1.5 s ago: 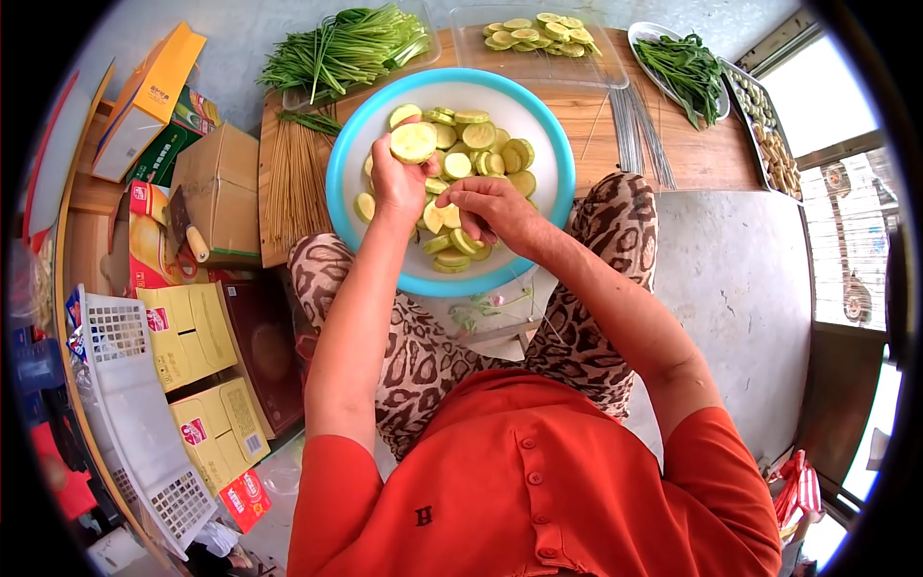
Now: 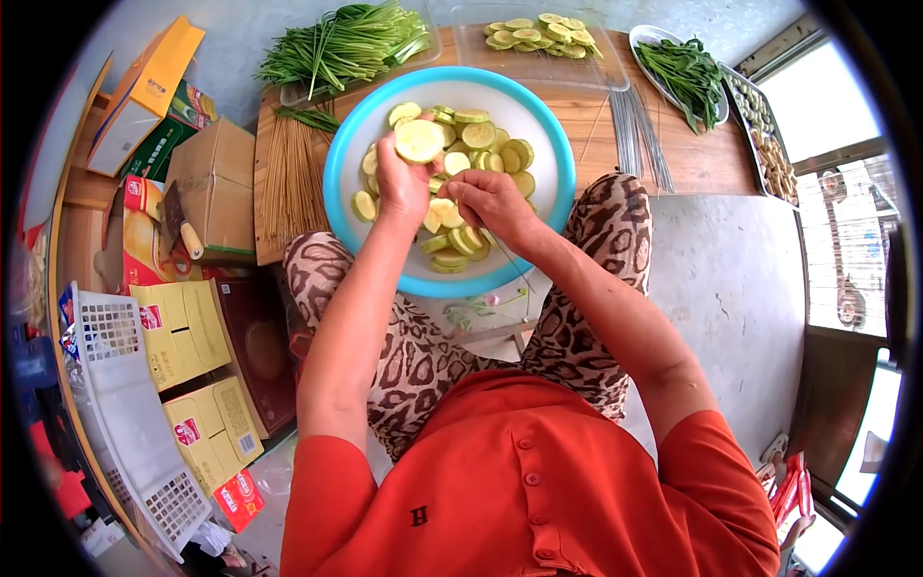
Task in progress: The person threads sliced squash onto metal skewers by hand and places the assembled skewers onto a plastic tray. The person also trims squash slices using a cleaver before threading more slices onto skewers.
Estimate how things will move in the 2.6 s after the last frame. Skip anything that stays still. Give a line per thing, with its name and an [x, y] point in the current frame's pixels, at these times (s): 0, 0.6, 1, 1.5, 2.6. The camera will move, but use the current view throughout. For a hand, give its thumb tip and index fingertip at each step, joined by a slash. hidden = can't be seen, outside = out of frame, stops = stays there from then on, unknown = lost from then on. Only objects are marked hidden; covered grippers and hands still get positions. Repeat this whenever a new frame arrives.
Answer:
metal skewer: [480, 225] [496, 206] [526, 200] [550, 191] [472, 236]
large pale squash slice: [418, 140] [475, 120] [520, 104] [559, 101] [416, 182]
left hand: [397, 133]/[433, 120] [354, 125]/[367, 117] [355, 142]/[360, 132] [471, 125]/[468, 108] [327, 124]/[357, 107]
right hand: [450, 185]/[442, 197] [484, 150]/[470, 162] [520, 138]/[504, 138] [555, 137]/[540, 131] [447, 220]/[429, 222]

